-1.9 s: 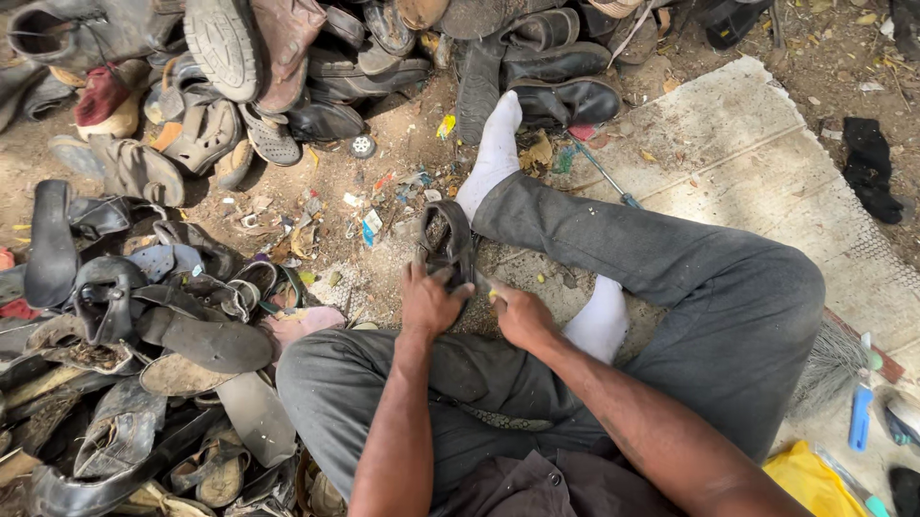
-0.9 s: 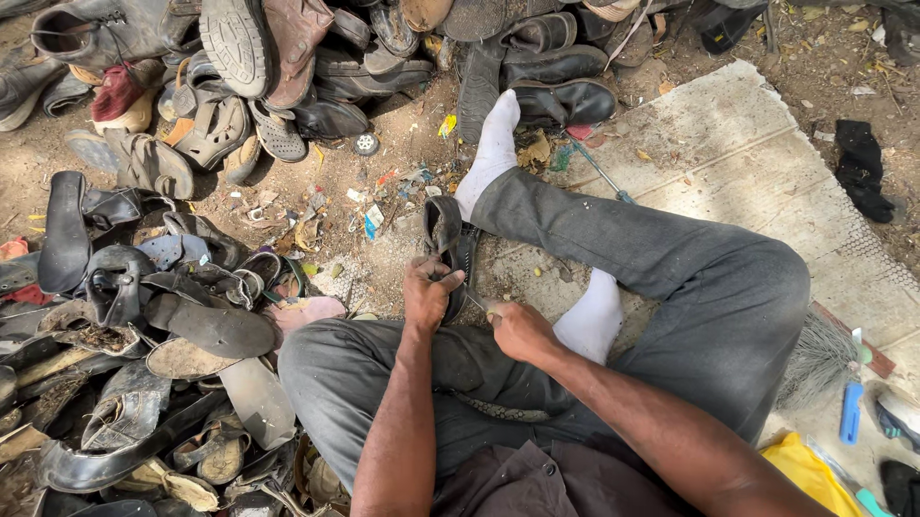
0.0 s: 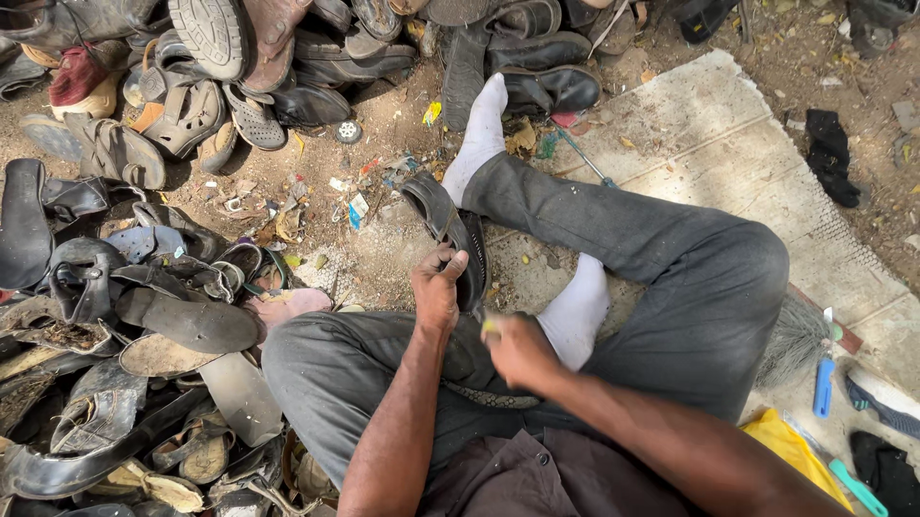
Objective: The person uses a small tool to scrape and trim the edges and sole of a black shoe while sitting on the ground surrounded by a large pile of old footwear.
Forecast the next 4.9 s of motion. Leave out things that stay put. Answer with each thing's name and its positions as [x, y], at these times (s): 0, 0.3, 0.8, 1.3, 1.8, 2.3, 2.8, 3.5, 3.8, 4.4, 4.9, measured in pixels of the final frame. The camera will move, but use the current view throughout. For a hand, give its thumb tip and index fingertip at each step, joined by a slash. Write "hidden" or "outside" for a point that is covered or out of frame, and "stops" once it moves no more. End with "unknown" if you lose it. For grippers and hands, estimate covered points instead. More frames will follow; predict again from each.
yellow-handled knife: [486, 322] [494, 317] [501, 324] [463, 261] [469, 282] [467, 284] [486, 262] [509, 234] [516, 230] outside [574, 66]
black shoe with white-stitched sole: [454, 247] [475, 251] [484, 254] [472, 266] [474, 261] [471, 258] [478, 256] [478, 255] [479, 248] hidden hidden
dusty black shoe upper: [431, 215] [428, 224] [443, 241] [414, 249] [418, 252] [415, 261] [450, 275] hidden hidden hidden hidden
black shoe with brown inner sole: [546, 90] [546, 90] [546, 90] [546, 90] [546, 90] [546, 90] [546, 90] [546, 90] [546, 90] [546, 90] [535, 73]
left hand: [464, 256]/[464, 257] [457, 250]/[459, 251] [452, 247]/[456, 247] [451, 270]/[433, 283] [440, 268]/[432, 284] [440, 281]/[434, 301] [463, 303]/[453, 317] [192, 397]/[187, 389] [336, 285]/[328, 273] [394, 240]/[381, 234] [396, 242]/[387, 240]
right hand: [484, 334]/[479, 335] [490, 328]/[491, 322] [494, 339]/[504, 306] [483, 274]/[470, 254] [491, 295]/[478, 276] [488, 289]/[471, 287] [495, 298]/[497, 298] [490, 270]/[499, 268] [500, 268]/[506, 264] outside [561, 93]/[580, 90]

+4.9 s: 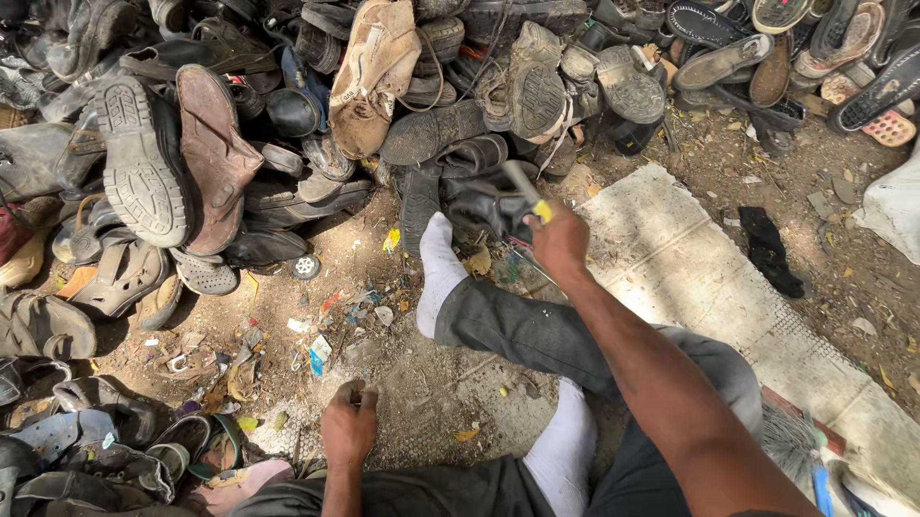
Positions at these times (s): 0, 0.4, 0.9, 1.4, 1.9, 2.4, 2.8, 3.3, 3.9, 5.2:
yellow-handled knife: [532, 197] [470, 357] [483, 377] [478, 377] [469, 383] [480, 389] [472, 396] [459, 421] [439, 436] [491, 412]
black shoe with brown inner sole: [497, 211] [417, 410] [413, 404] [426, 401] [427, 392] [426, 385] [428, 384] [440, 385] [441, 386] [471, 375]
left hand: [370, 389]/[359, 385] [340, 389]/[331, 381] [391, 422]/[387, 418] [449, 408]/[418, 407] [454, 387]/[438, 393] [453, 386]/[439, 389] [446, 381]/[430, 383] [440, 381]/[428, 382] [428, 373]/[429, 378] [482, 381]/[478, 382]
right hand: [524, 222]/[542, 217] [450, 387]/[463, 377] [479, 400]/[489, 417] [488, 402]/[494, 404] [483, 400]/[487, 391] [504, 414]/[506, 408] [484, 415]/[484, 414] [461, 428]/[467, 438] [450, 457]/[445, 448] [498, 433]/[501, 421]

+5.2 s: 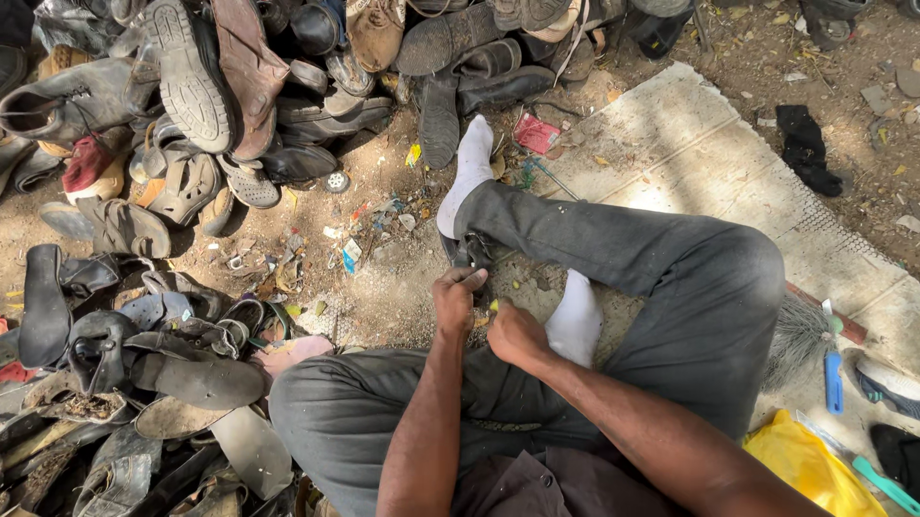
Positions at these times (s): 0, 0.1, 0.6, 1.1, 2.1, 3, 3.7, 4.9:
yellow-handled knife: [493, 302] [498, 317] [503, 319] [497, 317] [491, 282] [478, 302] [472, 285] [483, 335]
black shoe with brown inner sole: [469, 261] [472, 261] [473, 259] [477, 259] [421, 282] [433, 288] stops
left hand: [484, 273]/[481, 274] [482, 270]/[479, 268] [479, 269]/[474, 263] [464, 264]/[467, 261] [471, 257]/[466, 253] [440, 244]/[441, 244] [448, 275]/[443, 275] [437, 285]/[414, 285]
right hand: [499, 318]/[503, 310] [500, 332]/[509, 325] [512, 339]/[522, 312] [498, 336]/[505, 335] [494, 289]/[493, 293] [484, 307]/[482, 307] [470, 293]/[474, 295] [481, 343]/[490, 347]

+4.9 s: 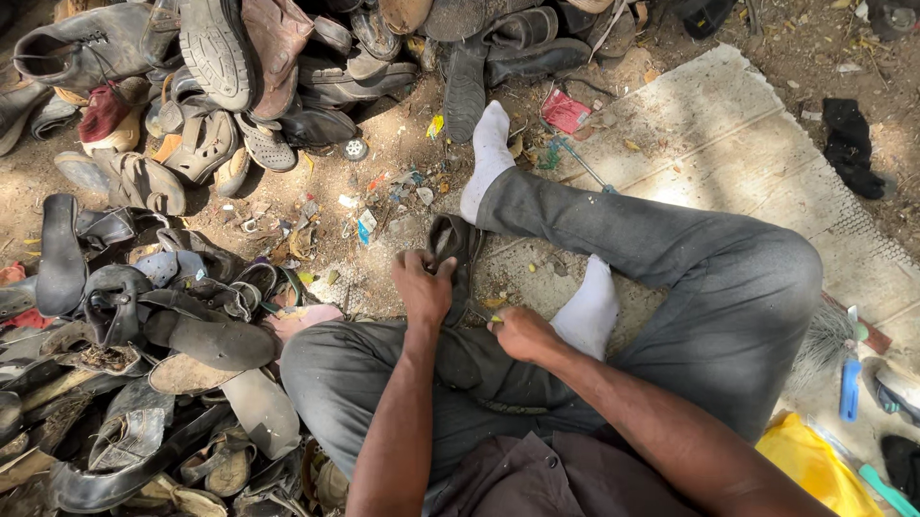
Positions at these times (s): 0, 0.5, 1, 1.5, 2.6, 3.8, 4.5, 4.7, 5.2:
yellow-handled knife: [492, 317] [496, 285] [500, 308] [489, 315] hidden [515, 250] [563, 287] [784, 58] outside
black shoe with brown inner sole: [451, 266] [453, 256] [458, 250] [478, 262] [468, 252] [479, 256] [507, 317] outside hidden
black leather shoe upper: hidden hidden hidden [439, 236] [430, 261] [295, 263] hidden hidden hidden
left hand: [450, 263]/[427, 262] [480, 264]/[465, 264] [468, 255]/[467, 261] [447, 252]/[452, 250] [446, 274]/[441, 290] [288, 317]/[298, 304] [400, 261]/[403, 262] [404, 265]/[404, 269] [420, 260]/[415, 263]
right hand: [490, 325]/[497, 330] [491, 286]/[498, 287] [501, 317]/[507, 326] [488, 324]/[491, 330] [489, 284]/[489, 289] [505, 285]/[523, 284] [545, 305]/[543, 301] [763, 29]/[760, 37] outside

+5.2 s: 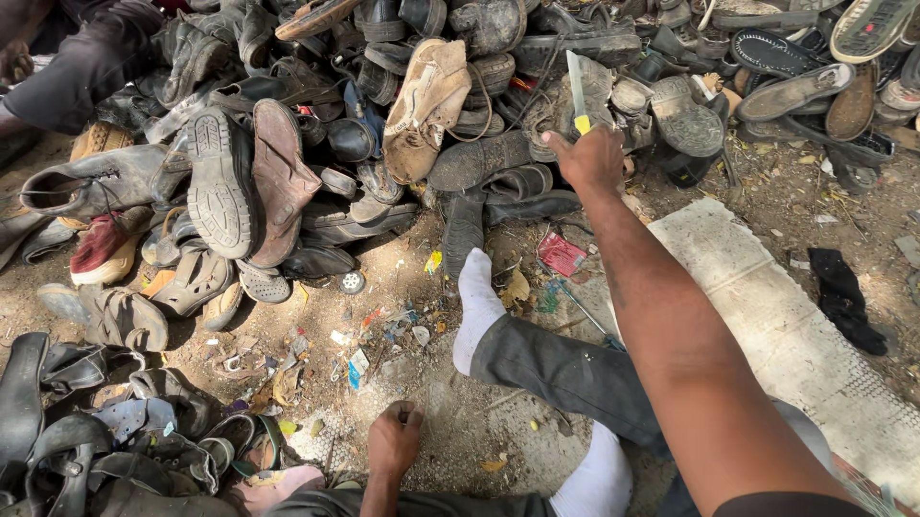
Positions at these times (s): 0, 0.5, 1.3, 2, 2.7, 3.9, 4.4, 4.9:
yellow-handled knife: [578, 101] [557, 345] [516, 404] [506, 391] [497, 379] [501, 393] [512, 411] [521, 403]
dusty black shoe with worn tread: [586, 103] [498, 325] [438, 423] stops
left hand: [418, 410]/[411, 410] [404, 412]/[399, 409] [468, 451]/[420, 404] [485, 398]/[457, 371] [486, 394]/[459, 373] [476, 381]/[452, 369] [464, 380]/[452, 368] [464, 381]/[452, 368]
right hand: [546, 136]/[592, 137] [551, 339]/[519, 336] [525, 428]/[536, 441] [521, 421]/[520, 393] [507, 405]/[507, 378] [511, 431]/[512, 389] [523, 446]/[524, 414] [531, 433]/[533, 404]

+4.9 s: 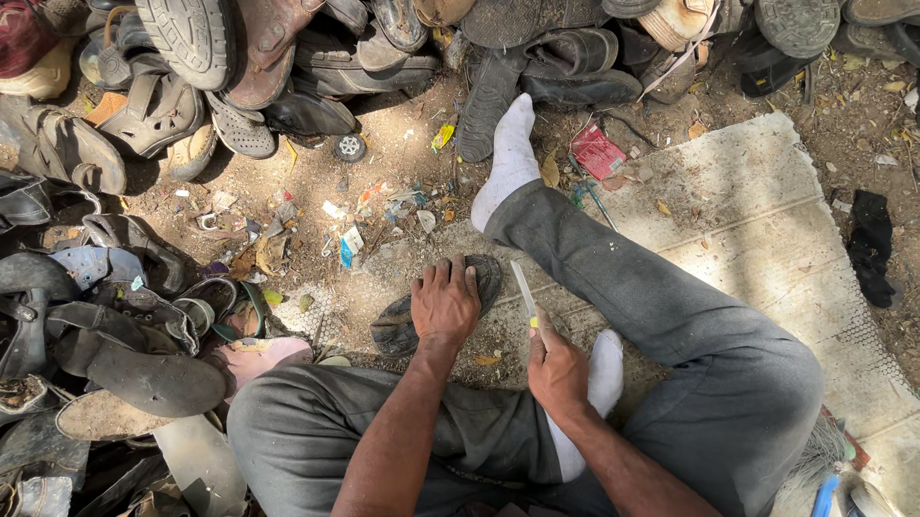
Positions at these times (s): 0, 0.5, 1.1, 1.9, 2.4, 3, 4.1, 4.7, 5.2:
yellow-handled knife: [528, 300] [507, 281] [506, 281] [512, 295] [525, 310] [527, 317] [512, 307] [507, 313] [514, 311]
left hand: [470, 269]/[456, 253] [471, 268]/[456, 254] [471, 270]/[458, 255] [473, 273]/[462, 255] [479, 274]/[468, 259] [483, 280]/[479, 261] [475, 258]/[464, 246] [465, 256]/[453, 246] [500, 255]/[458, 248]
right hand: [532, 330]/[539, 303] [513, 315]/[519, 287] [511, 314]/[518, 288] [514, 338]/[525, 296] [546, 344]/[540, 314] [547, 339]/[538, 312] [521, 327]/[518, 297] [514, 339]/[514, 305] [517, 331]/[512, 333]

